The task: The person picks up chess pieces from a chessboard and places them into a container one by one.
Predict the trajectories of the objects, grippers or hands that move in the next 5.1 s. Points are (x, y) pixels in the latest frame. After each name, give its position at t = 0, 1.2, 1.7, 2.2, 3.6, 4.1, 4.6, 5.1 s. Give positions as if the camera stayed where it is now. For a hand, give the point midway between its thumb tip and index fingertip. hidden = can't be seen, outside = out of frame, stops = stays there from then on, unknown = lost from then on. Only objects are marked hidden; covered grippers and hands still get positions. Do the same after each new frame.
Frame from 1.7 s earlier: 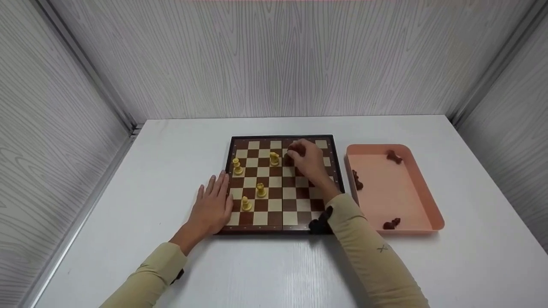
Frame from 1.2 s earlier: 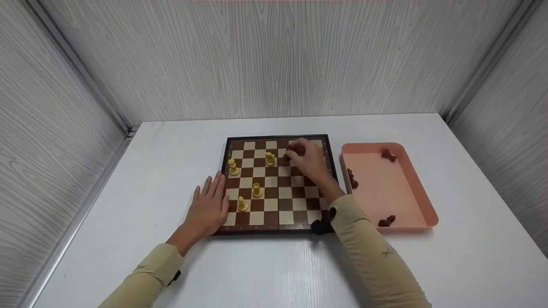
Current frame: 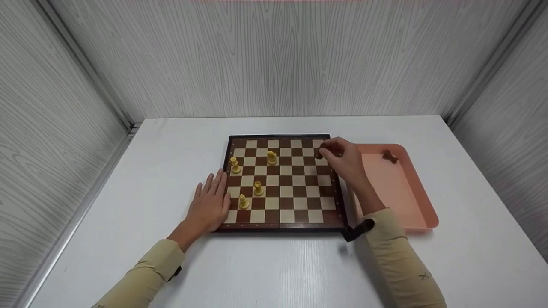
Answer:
dark brown chess piece: (319, 152) (360, 146) (366, 146) (369, 148) (401, 171) stops
right hand: (317, 143) (348, 139) (358, 140) (369, 140) (375, 146) (368, 145) (355, 144) (338, 146)

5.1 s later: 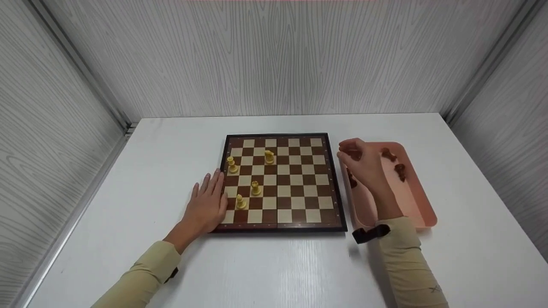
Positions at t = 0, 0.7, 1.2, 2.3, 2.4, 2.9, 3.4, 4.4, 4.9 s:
right hand: (336, 145) (312, 149) (293, 146) (270, 147) (268, 148) (266, 149) (266, 149) (270, 149) (274, 150)

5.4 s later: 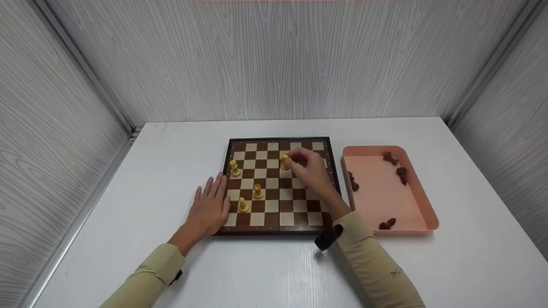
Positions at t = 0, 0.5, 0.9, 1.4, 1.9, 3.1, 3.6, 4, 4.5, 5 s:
yellow chess knight: (285, 162) (294, 160) (304, 157) (322, 151) (342, 149) (371, 154) (382, 182) stops
right hand: (282, 155) (291, 154) (301, 150) (320, 145) (339, 142) (369, 146) (371, 146) (361, 146) (340, 146) (317, 149)

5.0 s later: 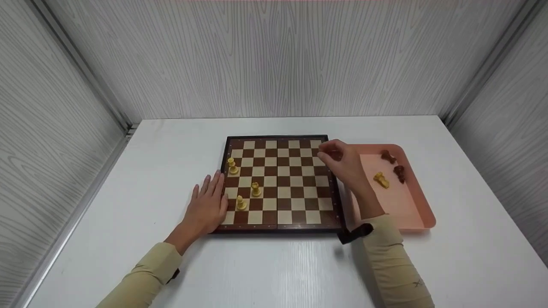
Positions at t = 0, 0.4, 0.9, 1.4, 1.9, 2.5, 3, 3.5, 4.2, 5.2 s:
yellow chess queen: (232, 166) (232, 166) (232, 166) (232, 166) (232, 166) (232, 166) (232, 167) (232, 167) (232, 167) (245, 161)
right hand: (315, 147) (287, 152) (253, 151) (241, 152) (230, 155) (227, 157) (227, 157) (227, 158) (227, 156) (240, 152)

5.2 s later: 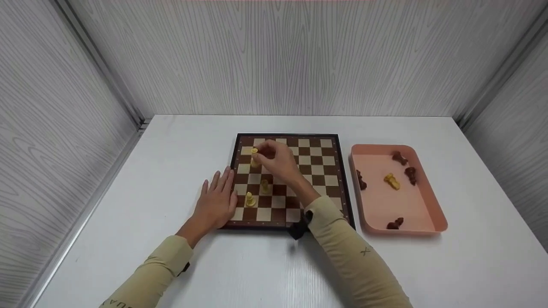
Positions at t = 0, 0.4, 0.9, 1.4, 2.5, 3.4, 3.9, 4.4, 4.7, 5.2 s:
yellow chess queen: (255, 158) (265, 157) (278, 157) (297, 155) (345, 147) (372, 150) (380, 152) (394, 172) stops
right hand: (251, 149) (261, 149) (274, 148) (293, 146) (347, 140) (371, 142) (375, 144) (378, 144) (380, 143) (366, 143)

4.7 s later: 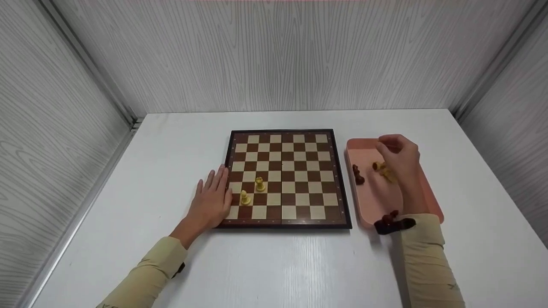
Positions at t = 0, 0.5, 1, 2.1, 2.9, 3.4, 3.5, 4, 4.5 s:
right hand: (375, 137) (361, 138) (338, 143) (300, 146) (270, 156) (257, 169) (256, 171) (255, 177) (254, 178)

